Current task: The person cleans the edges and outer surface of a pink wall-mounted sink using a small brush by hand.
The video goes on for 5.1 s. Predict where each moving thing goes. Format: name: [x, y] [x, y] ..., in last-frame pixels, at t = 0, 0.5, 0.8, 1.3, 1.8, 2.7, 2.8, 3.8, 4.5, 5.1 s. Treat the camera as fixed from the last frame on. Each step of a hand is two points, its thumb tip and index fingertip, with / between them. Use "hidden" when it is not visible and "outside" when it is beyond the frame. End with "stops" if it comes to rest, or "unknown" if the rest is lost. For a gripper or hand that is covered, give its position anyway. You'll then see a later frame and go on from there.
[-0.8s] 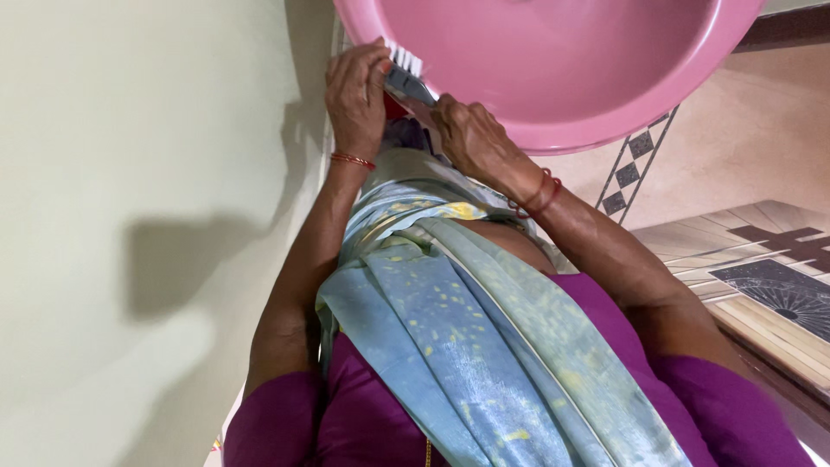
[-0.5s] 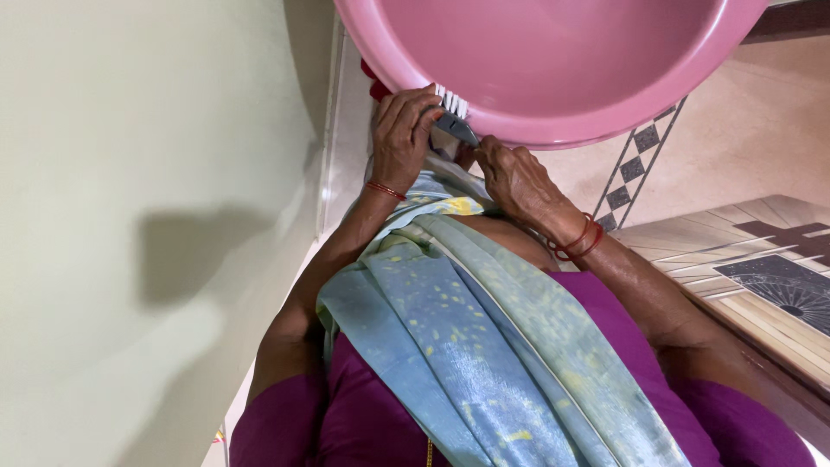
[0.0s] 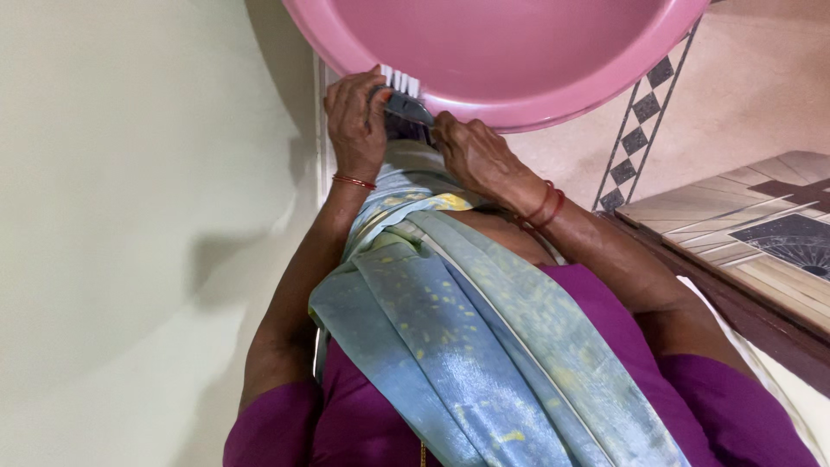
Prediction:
gray scrub brush with white bristles: [429, 121] [442, 128] [422, 121] [500, 146] [534, 155] [619, 134] [595, 140] [630, 112] outside [685, 63]
left hand: [382, 86]/[377, 77] [399, 105]/[396, 94] [371, 97]/[365, 90] [409, 63]/[408, 52] [394, 26]/[384, 21] [389, 26]/[382, 20] [390, 27]/[382, 21] [376, 27]/[369, 28] [369, 24]/[365, 21] [453, 209]/[444, 207]
right hand: [438, 131]/[442, 133] [445, 139]/[455, 143] [433, 133]/[437, 135] [503, 157]/[513, 162] [537, 164]/[546, 174] [622, 140]/[614, 160] [601, 152]/[589, 169] [634, 121]/[616, 146] [709, 7]/[683, 33] [688, 64]/[669, 96]

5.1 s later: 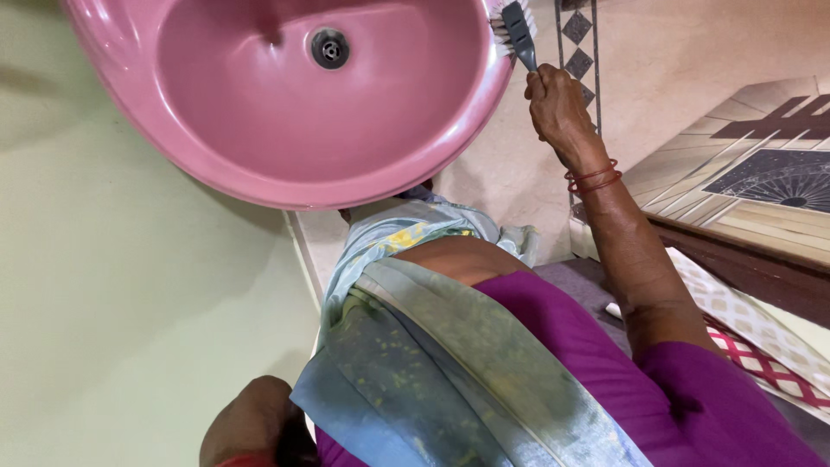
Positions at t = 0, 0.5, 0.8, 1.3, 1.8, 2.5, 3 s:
gray scrub brush with white bristles: [532, 66] [533, 66] [534, 65] [525, 45] [527, 47] [514, 26] hidden
left hand: [355, 265]/[351, 264] [300, 356]/[292, 359] [285, 396]/[279, 398] [278, 452]/[258, 446] [240, 408]/[232, 412] [188, 264]/[181, 175] [269, 102]/[255, 99]
right hand: [533, 68]/[532, 97] [530, 73]/[531, 97] [531, 68]/[531, 94] [534, 55]/[525, 78] [530, 51]/[521, 79] [518, 31]/[519, 54] outside

